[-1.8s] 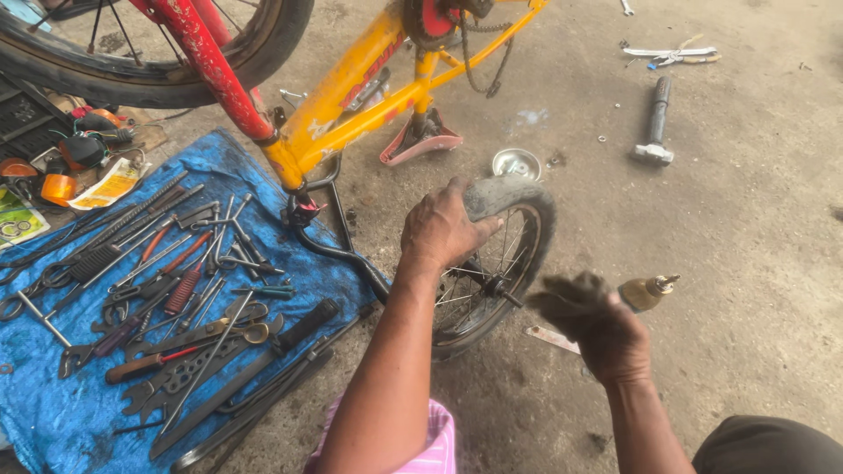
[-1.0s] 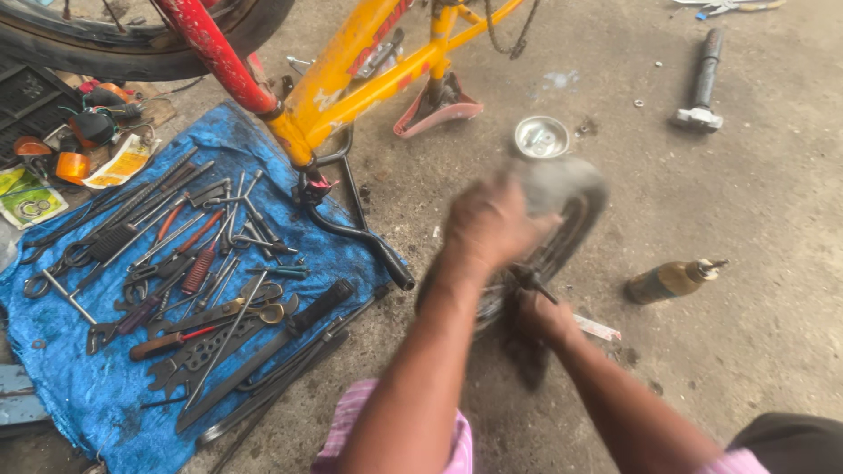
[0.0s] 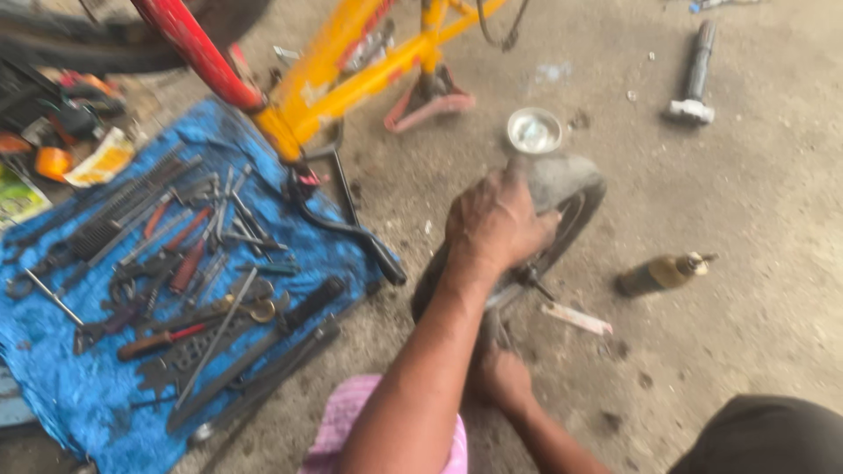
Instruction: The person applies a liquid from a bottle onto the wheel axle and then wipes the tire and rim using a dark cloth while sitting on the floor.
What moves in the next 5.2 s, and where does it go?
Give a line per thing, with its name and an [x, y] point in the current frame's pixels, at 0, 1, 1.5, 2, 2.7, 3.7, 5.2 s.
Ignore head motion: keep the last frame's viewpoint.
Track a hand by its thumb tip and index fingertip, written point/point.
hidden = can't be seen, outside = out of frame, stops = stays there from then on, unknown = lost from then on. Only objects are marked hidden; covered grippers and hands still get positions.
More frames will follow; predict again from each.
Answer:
small spoked bicycle wheel: [508, 253] [523, 263] [516, 269] [535, 259] [533, 252] [534, 242] [511, 267]
dark cloth rag: [479, 369] [472, 363] [454, 364] [466, 340] [468, 345] [471, 352] [501, 374]
left hand: [559, 227]/[527, 167] [566, 238]/[538, 172] [549, 237]/[517, 172] [528, 255]/[495, 170] [511, 243]/[497, 171] [519, 235]/[505, 167] [495, 233]/[491, 176]
right hand: [479, 359]/[491, 352] [438, 354]/[450, 312] [425, 363]/[436, 342] [465, 326]/[459, 313] [471, 341]/[474, 324] [474, 330]/[493, 300] [497, 363]/[493, 343]

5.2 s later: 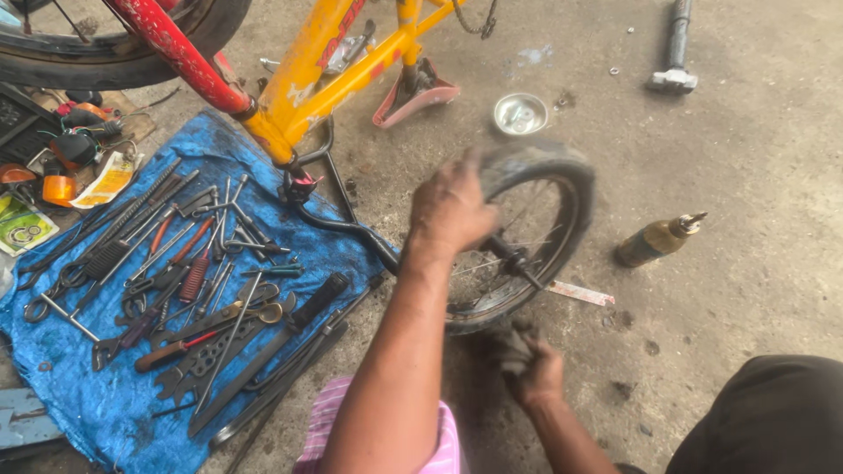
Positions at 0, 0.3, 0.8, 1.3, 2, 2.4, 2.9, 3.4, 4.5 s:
small spoked bicycle wheel: [503, 240] [521, 239] [519, 243] [530, 249] [541, 227] [529, 224] [522, 221] [528, 225] [538, 225]
dark cloth rag: [506, 349] [493, 345] [501, 337] [514, 355] [471, 327] [486, 318] [456, 340] [473, 332] [481, 316]
left hand: [485, 207]/[477, 151] [542, 213]/[522, 153] [545, 222]/[517, 156] [567, 230]/[536, 163] [536, 229]/[509, 160] [505, 221]/[486, 159] [497, 217]/[478, 158] [510, 218]/[497, 162] [521, 216]/[509, 164]
right hand: [501, 339]/[496, 320] [474, 329]/[479, 305] [480, 329]/[473, 317] [477, 350]/[491, 315] [447, 321]/[460, 290] [486, 317]/[486, 292] [462, 332]/[470, 293] [462, 315]/[474, 270] [479, 309]/[498, 265]

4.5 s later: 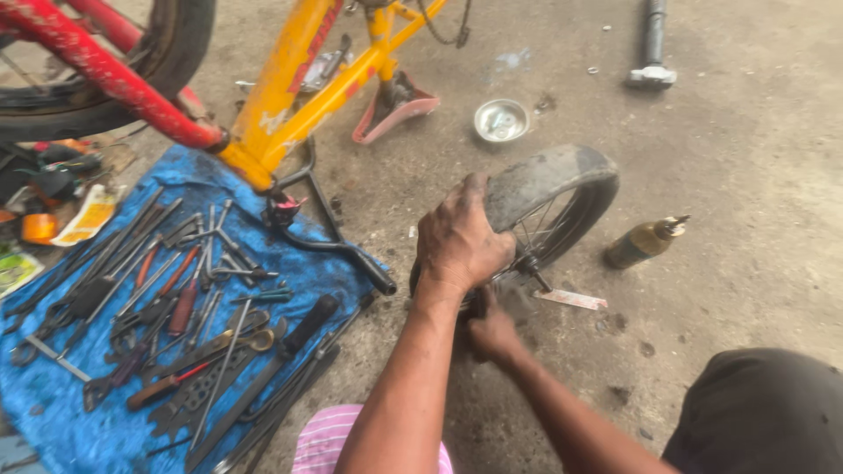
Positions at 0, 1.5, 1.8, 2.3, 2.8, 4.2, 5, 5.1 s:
small spoked bicycle wheel: [516, 237] [507, 240] [506, 237] [515, 234] [514, 234] [513, 234] [499, 242] [504, 249]
dark cloth rag: [470, 327] [458, 336] [489, 341] [485, 314] [480, 345] [516, 320] [481, 332] [488, 350]
left hand: [498, 230]/[484, 177] [504, 230]/[470, 158] [496, 220]/[478, 154] [509, 226]/[496, 161] [516, 221]/[504, 156] [513, 233]/[474, 162] [520, 213]/[494, 163] [535, 224]/[502, 154]
right hand: [468, 321]/[485, 274] [440, 339]/[467, 296] [496, 330]/[494, 302] [460, 334]/[484, 297] [473, 318]/[496, 281] [527, 273]/[527, 268] [476, 317]/[473, 295] [464, 330]/[474, 310]

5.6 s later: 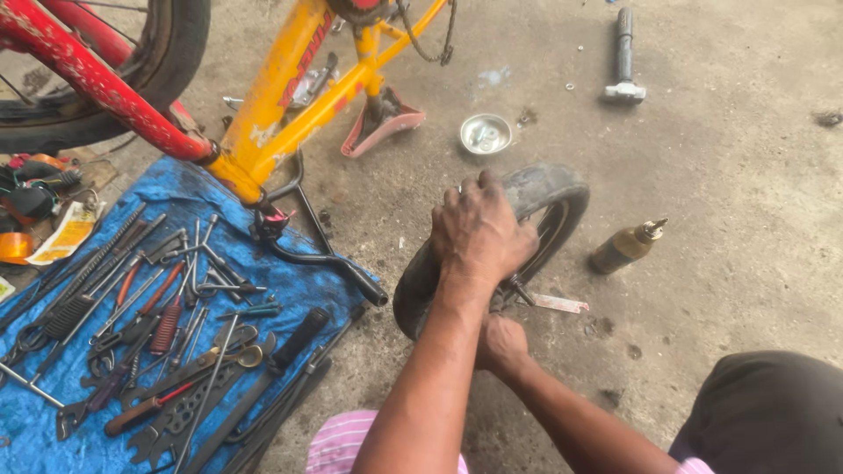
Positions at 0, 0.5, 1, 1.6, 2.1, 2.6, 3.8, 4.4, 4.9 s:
small spoked bicycle wheel: [491, 255] [481, 254] [475, 253] [475, 255] [506, 257] [486, 238] [457, 259] stops
dark cloth rag: [491, 342] [500, 324] [499, 322] [457, 373] [471, 403] [503, 374] [509, 415] stops
left hand: [523, 224]/[484, 178] [495, 215]/[457, 172] [492, 212]/[451, 166] [489, 217]/[443, 165] [522, 194]/[465, 156] [483, 234]/[431, 184] [462, 223]/[409, 198] [462, 220]/[412, 192] [469, 224]/[417, 192]
right hand: [467, 346]/[480, 321] [500, 329]/[497, 288] [496, 321]/[504, 291] [448, 359]/[433, 351] [489, 402]/[491, 402] [516, 344]/[517, 344] [490, 263]/[487, 269] [528, 261]/[516, 263] [479, 284]/[479, 284]

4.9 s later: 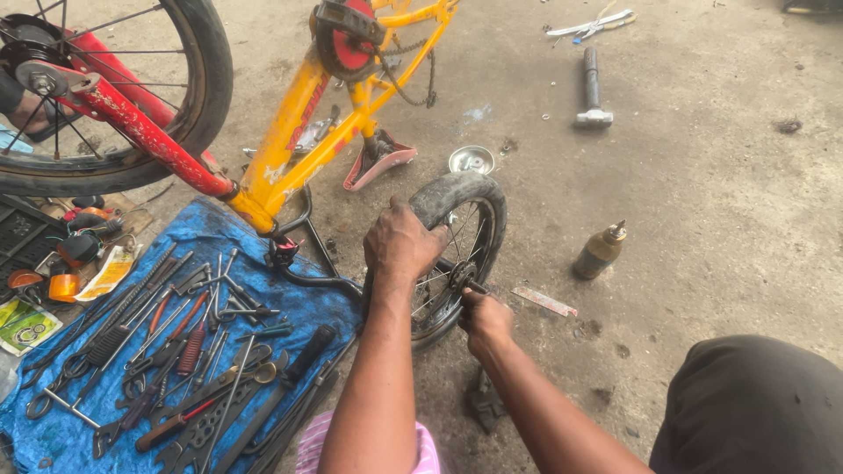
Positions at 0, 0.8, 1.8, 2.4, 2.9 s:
small spoked bicycle wheel: [437, 261] [439, 267] [447, 263] [410, 265] [419, 262]
left hand: [444, 231]/[400, 209] [452, 239]/[412, 213] [476, 226]/[451, 209] [370, 217]/[347, 206] [415, 214]/[382, 193]
right hand: [466, 291]/[467, 291] [540, 243]/[506, 266] [558, 275]/[537, 288] [555, 295]/[533, 307] [549, 300]/[534, 314]

